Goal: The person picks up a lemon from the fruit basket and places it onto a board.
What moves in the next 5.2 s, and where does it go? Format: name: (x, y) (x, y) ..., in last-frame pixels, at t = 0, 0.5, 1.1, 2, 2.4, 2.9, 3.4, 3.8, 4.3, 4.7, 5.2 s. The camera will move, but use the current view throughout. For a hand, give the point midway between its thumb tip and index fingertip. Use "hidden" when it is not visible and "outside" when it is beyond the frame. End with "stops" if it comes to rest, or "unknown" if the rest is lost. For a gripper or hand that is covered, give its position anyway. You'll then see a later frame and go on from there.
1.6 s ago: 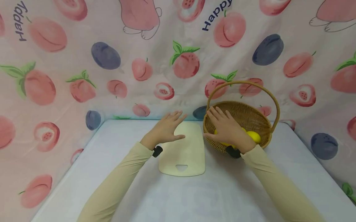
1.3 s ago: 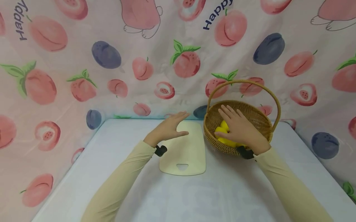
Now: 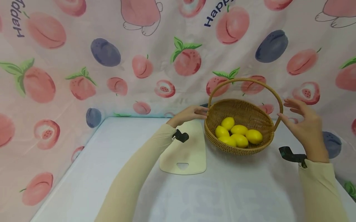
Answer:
left hand: (208, 114) (218, 112) (225, 115) (256, 123) (257, 128) (254, 133) (254, 136) (254, 139) (256, 138) (257, 135) (257, 139)
right hand: (280, 108) (277, 114) (275, 116) stops

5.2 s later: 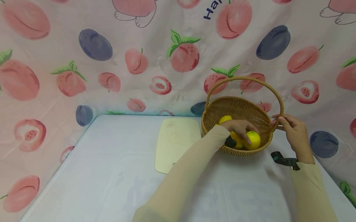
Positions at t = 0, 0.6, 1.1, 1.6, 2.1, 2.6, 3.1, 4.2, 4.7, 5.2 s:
yellow lemon: (252, 140) (251, 140) (252, 140) (255, 134) (252, 121) (232, 115) (213, 113) (185, 116) (189, 119) (188, 121)
left hand: (256, 139) (254, 140) (255, 141) (257, 134) (253, 120) (234, 114) (214, 112) (187, 115) (190, 119) (189, 120)

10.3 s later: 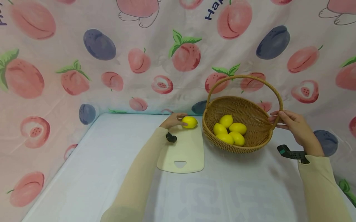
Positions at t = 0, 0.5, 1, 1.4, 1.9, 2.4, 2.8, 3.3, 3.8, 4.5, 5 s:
left hand: (189, 120) (186, 112) (191, 107) (201, 113) (222, 119) (234, 126) (232, 126) (232, 131) (227, 134) (229, 137) (231, 138)

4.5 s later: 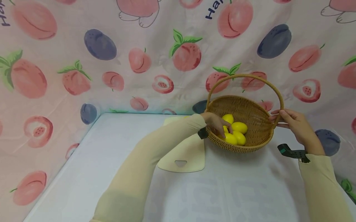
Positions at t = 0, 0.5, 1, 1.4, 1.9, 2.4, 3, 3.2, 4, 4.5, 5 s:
yellow lemon: (230, 139) (232, 140) (234, 140) (237, 141) (239, 142) (239, 141) (239, 141) (239, 140) (234, 122) (222, 111) (196, 102)
left hand: (230, 137) (232, 138) (235, 140) (238, 140) (240, 141) (241, 142) (241, 140) (241, 140) (234, 119) (221, 109) (196, 101)

